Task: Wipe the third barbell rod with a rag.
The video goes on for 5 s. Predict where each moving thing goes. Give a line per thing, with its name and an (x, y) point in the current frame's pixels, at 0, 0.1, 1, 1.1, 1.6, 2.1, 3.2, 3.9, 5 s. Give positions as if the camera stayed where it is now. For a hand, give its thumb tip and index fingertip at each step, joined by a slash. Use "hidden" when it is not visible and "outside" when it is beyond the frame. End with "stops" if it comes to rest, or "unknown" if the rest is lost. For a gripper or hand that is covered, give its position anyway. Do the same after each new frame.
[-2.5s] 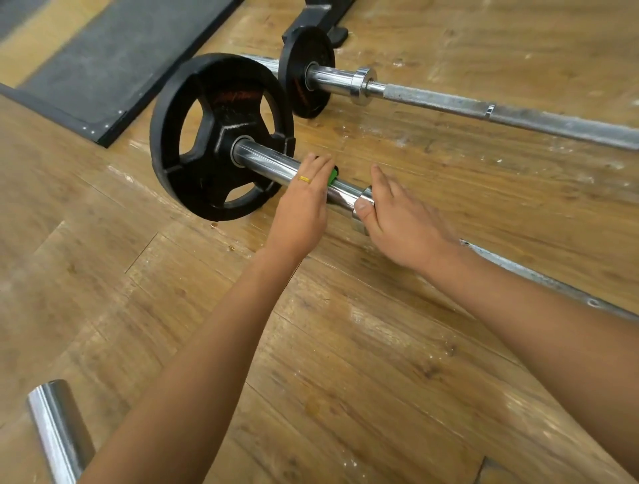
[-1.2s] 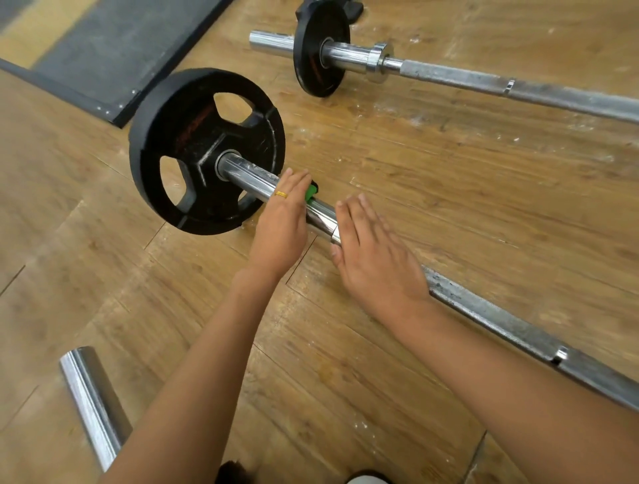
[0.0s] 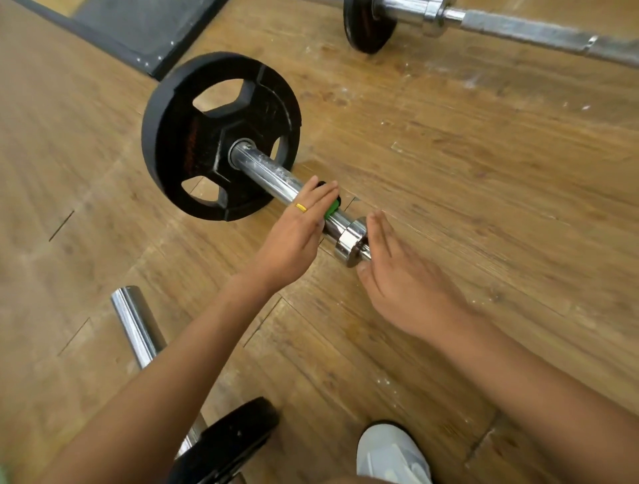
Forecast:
green and black rag: (332, 207) (339, 214) (314, 209) (301, 190) (349, 182) (337, 148) (348, 117) (341, 112) (323, 157)
barbell with large black plate: (347, 237) (347, 245) (323, 238) (323, 226) (357, 209) (372, 187) (392, 157) (393, 154) (355, 194)
left hand: (316, 217)/(333, 188) (319, 226)/(339, 197) (294, 220)/(310, 190) (286, 200)/(300, 172) (327, 192)/(347, 164) (320, 160)/(331, 126) (336, 123)/(348, 97) (328, 119)/(339, 91) (317, 170)/(319, 142)
right hand: (360, 260)/(371, 211) (359, 265)/(370, 214) (339, 284)/(342, 226) (343, 282)/(345, 223) (364, 255)/(378, 186) (380, 229)/(398, 162) (400, 196)/(413, 140) (400, 200)/(418, 135) (360, 252)/(373, 188)

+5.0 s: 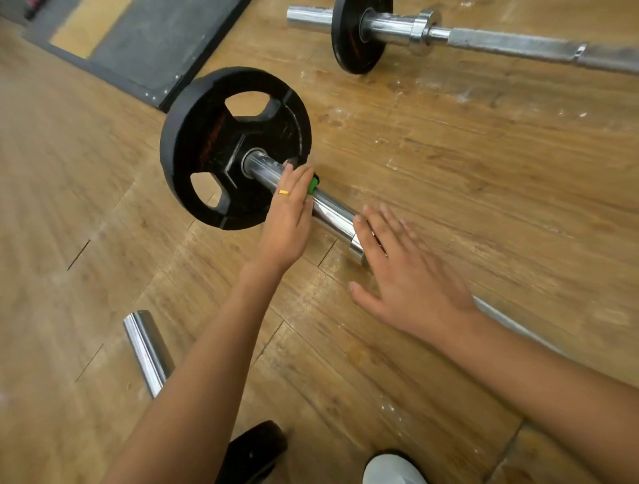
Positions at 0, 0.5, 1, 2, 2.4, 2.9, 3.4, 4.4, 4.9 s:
green and black rag: (313, 184) (291, 195) (299, 217) (259, 199) (273, 193) (286, 182) (301, 170) (288, 139) (314, 151)
barbell with large black plate: (342, 222) (322, 238) (313, 251) (295, 260) (311, 249) (331, 234) (347, 217) (360, 202) (363, 202)
left hand: (307, 196)/(309, 168) (282, 203)/(287, 180) (289, 223)/(300, 204) (251, 203)/(258, 185) (264, 196)/(272, 179) (280, 188)/(280, 164) (294, 181)/(288, 150) (277, 142)/(277, 122) (304, 155)/(312, 142)
right hand: (350, 279)/(361, 214) (342, 299)/(344, 242) (333, 311)/(328, 257) (324, 321)/(319, 257) (335, 305)/(330, 241) (354, 279)/(354, 216) (360, 258)/(377, 194) (372, 238)/(387, 179) (374, 235)/(392, 178)

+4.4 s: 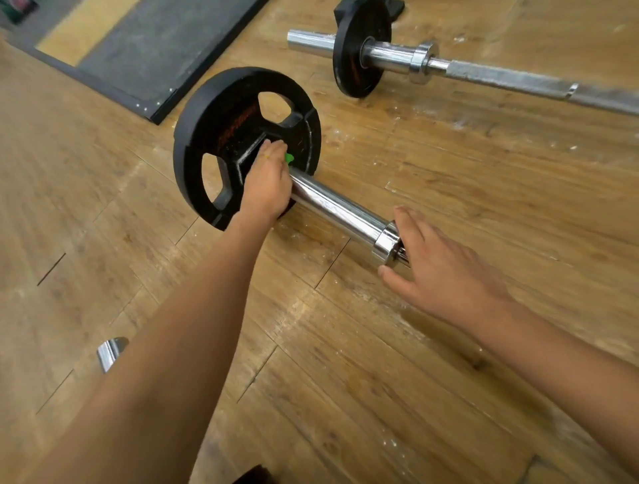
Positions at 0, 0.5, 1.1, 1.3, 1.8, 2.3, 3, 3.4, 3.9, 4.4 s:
green and black rag: (290, 159) (317, 172) (299, 179) (314, 197) (278, 202) (252, 207) (272, 247) (271, 253) (270, 239) (278, 237)
barbell with large black plate: (367, 227) (371, 227) (356, 234) (353, 241) (329, 264) (309, 276) (296, 290) (295, 293) (301, 290) (442, 360)
left hand: (279, 161)/(279, 140) (307, 175)/(315, 162) (290, 183)/(291, 162) (304, 205)/(309, 183) (269, 207)/(269, 184) (243, 208)/(246, 189) (261, 252)/(273, 231) (261, 262)/(267, 234) (261, 243)/(267, 221) (248, 253)/(271, 212)
right hand: (379, 264)/(395, 203) (382, 261)/(400, 203) (370, 278)/(387, 218) (366, 278)/(380, 221) (340, 323)/(354, 252) (320, 352)/(333, 276) (308, 379)/(316, 302) (309, 377)/(314, 305) (316, 368)/(320, 296) (355, 296)/(349, 236)

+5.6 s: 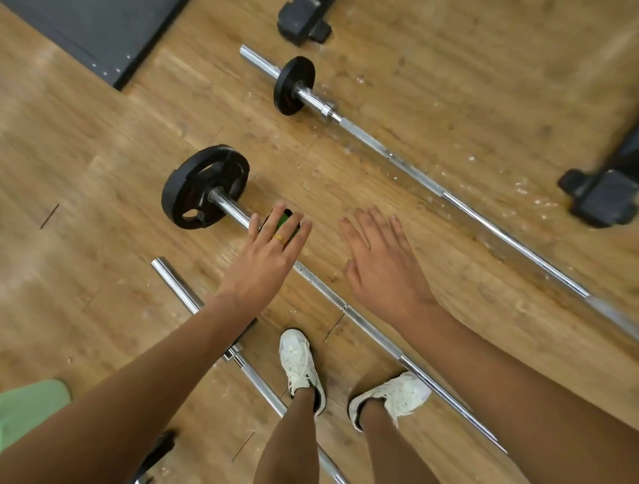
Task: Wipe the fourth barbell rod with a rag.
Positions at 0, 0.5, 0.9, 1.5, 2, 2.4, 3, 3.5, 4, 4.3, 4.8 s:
green and black rag: (286, 223) (247, 204) (222, 163) (260, 90) (267, 78) (302, 47) (275, 28) (272, 52) (267, 54) (260, 51) (255, 53)
barbell with small black plate: (384, 152) (384, 152) (384, 152) (384, 152) (384, 152) (384, 152) (384, 152) (384, 152) (302, 90) (301, 92) (302, 101)
left hand: (270, 255)/(303, 217) (231, 240)/(265, 196) (197, 204)/(238, 157) (252, 121)/(279, 78) (258, 110)/(286, 66) (282, 74)/(320, 45) (260, 39)/(284, 25) (254, 60)/(271, 38) (265, 58)/(266, 47) (254, 53)/(257, 43) (247, 54)/(253, 49)
right hand: (353, 256)/(345, 216) (341, 240)/(332, 194) (317, 184)/(314, 136) (359, 130)/(348, 98) (380, 99)/(375, 73) (362, 92)/(359, 65) (314, 91)/(316, 70) (298, 85)/(317, 78) (299, 85)/(317, 83) (298, 88)/(316, 83) (296, 92)/(314, 85)

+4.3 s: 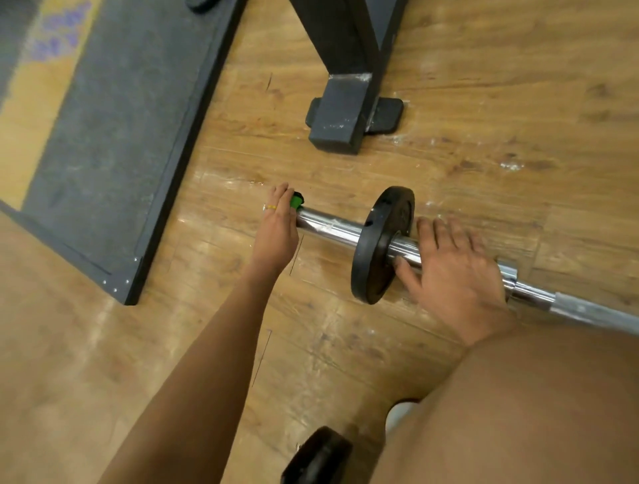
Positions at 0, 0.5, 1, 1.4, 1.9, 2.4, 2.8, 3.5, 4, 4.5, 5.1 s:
green and black rag: (297, 201) (289, 207) (289, 204) (286, 201) (302, 204) (293, 186) (308, 184) (358, 181) (328, 172) (305, 172) (304, 169)
barbell with small black plate: (402, 248) (400, 258) (401, 258) (403, 258) (404, 251) (407, 236) (406, 227) (412, 211) (411, 211) (410, 216) (410, 211)
left hand: (287, 211)/(287, 190) (277, 215)/(284, 200) (276, 210)/(283, 200) (276, 207)/(281, 195) (293, 216)/(296, 200) (284, 196)/(288, 183) (298, 191)/(301, 178) (343, 185)/(351, 172) (316, 182)/(323, 173) (292, 180)/(298, 171) (294, 175)/(301, 167)
right hand: (401, 255)/(430, 221) (398, 265)/(427, 228) (396, 263)/(427, 232) (396, 262)/(426, 228) (397, 255)/(428, 225) (405, 239)/(426, 204) (413, 228)/(432, 198) (419, 203)/(438, 177) (418, 203)/(438, 179) stops

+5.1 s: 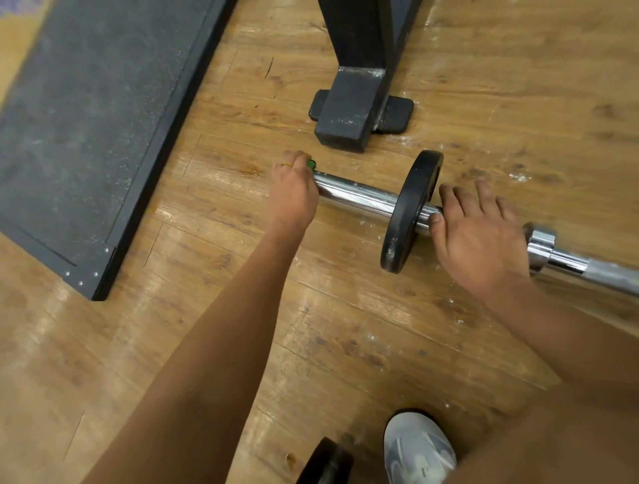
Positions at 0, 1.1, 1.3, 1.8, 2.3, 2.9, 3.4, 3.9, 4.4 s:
green and black rag: (312, 164) (324, 141) (375, 150) (362, 164) (338, 182) (336, 220) (332, 231) (369, 240) (365, 216)
barbell with small black plate: (426, 216) (435, 194) (438, 187) (432, 201) (421, 230) (407, 262) (401, 277) (406, 268) (413, 253)
left hand: (301, 169)/(308, 162) (315, 149)/(317, 136) (363, 156)/(373, 145) (350, 177)/(355, 155) (323, 194)/(330, 175) (323, 233)/(334, 213) (319, 239)/(326, 216) (349, 253)/(362, 226) (346, 230)/(356, 201)
right hand: (439, 211)/(455, 190) (453, 176)/(467, 145) (456, 168)/(469, 137) (449, 185)/(464, 156) (432, 227)/(446, 194) (414, 277)/(426, 237) (411, 298)/(419, 251) (416, 284)/(423, 240) (422, 261)/(435, 222)

